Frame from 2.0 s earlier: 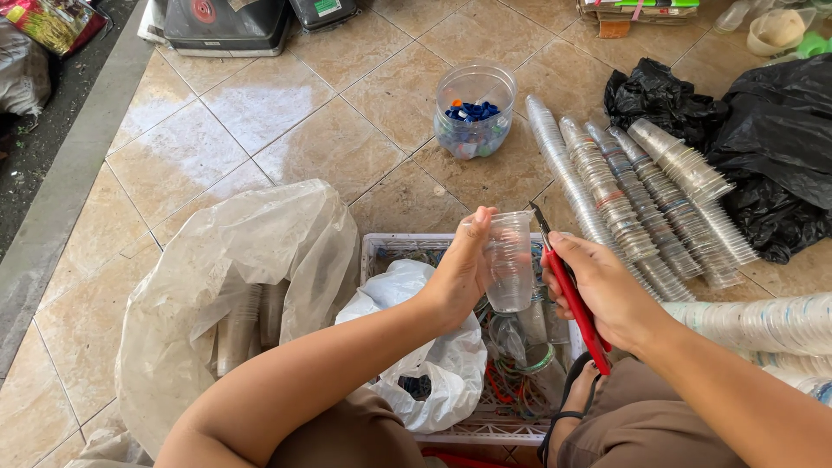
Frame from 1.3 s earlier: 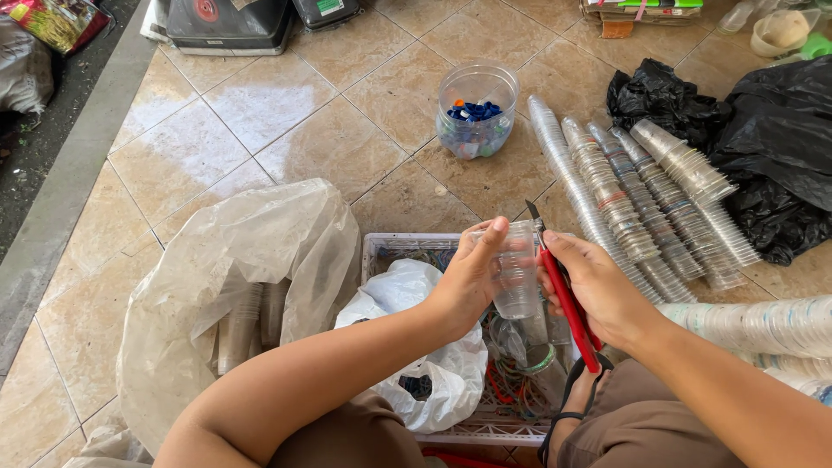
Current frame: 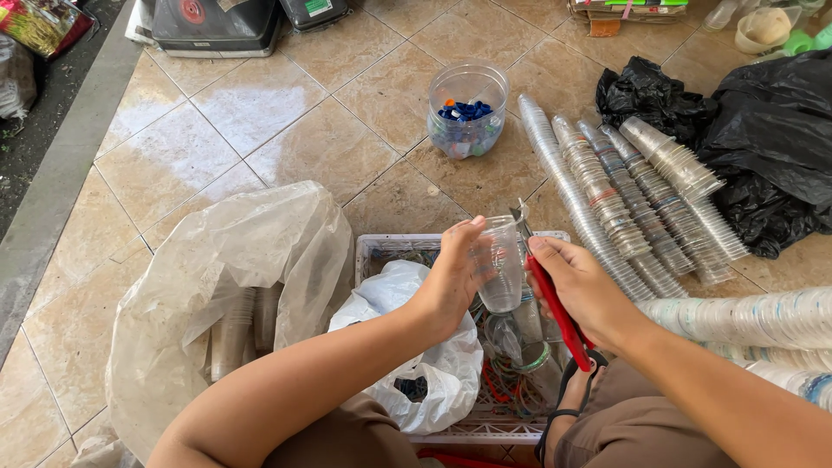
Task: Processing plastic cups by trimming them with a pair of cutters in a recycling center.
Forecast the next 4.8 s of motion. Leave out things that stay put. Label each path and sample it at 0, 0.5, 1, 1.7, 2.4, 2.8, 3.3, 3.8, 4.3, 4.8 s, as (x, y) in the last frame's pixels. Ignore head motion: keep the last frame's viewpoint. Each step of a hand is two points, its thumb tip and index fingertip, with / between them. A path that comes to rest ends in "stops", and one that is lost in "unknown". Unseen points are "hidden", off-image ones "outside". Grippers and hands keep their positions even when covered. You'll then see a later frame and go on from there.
clear plastic cup: (498, 264) (490, 270) (491, 275) (495, 271) (496, 275) (493, 277) (497, 261) (503, 275) (493, 280) (488, 273)
left hand: (485, 211)/(475, 220) (497, 227)/(469, 218) (496, 222)/(476, 222) (491, 214)/(481, 222) (496, 216)/(473, 226) (502, 222)/(474, 227) (476, 207)/(474, 213) (491, 220)/(480, 223) (508, 229)/(470, 221) (501, 223)/(474, 218)

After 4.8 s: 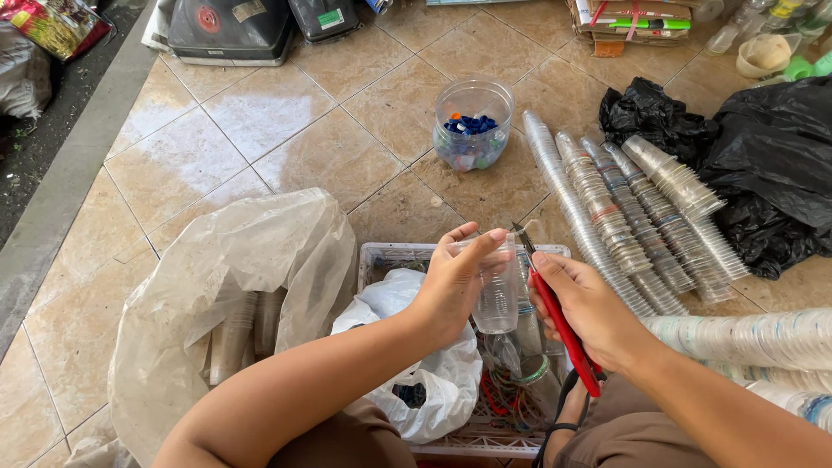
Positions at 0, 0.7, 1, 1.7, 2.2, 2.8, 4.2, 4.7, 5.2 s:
clear plastic cup: (494, 285) (501, 286) (503, 287) (501, 284) (500, 276) (499, 275) (507, 278) stops
red-handled cutter: (559, 316) (562, 311) (559, 308) (556, 306) (555, 313) (570, 300) (568, 309) stops
left hand: (509, 235)/(480, 231) (492, 230)/(475, 228) (503, 228)/(480, 226) (507, 227)/(475, 222) (501, 220)/(473, 218) (487, 211)/(477, 212) (494, 219)/(487, 224) (505, 228)/(500, 231) (498, 222)/(498, 228)
right hand: (540, 254)/(529, 287) (544, 249)/(535, 281) (542, 243)/(532, 277) (542, 242)/(528, 278) (539, 248)/(530, 282) (556, 233)/(545, 266) (548, 246)/(541, 279) stops

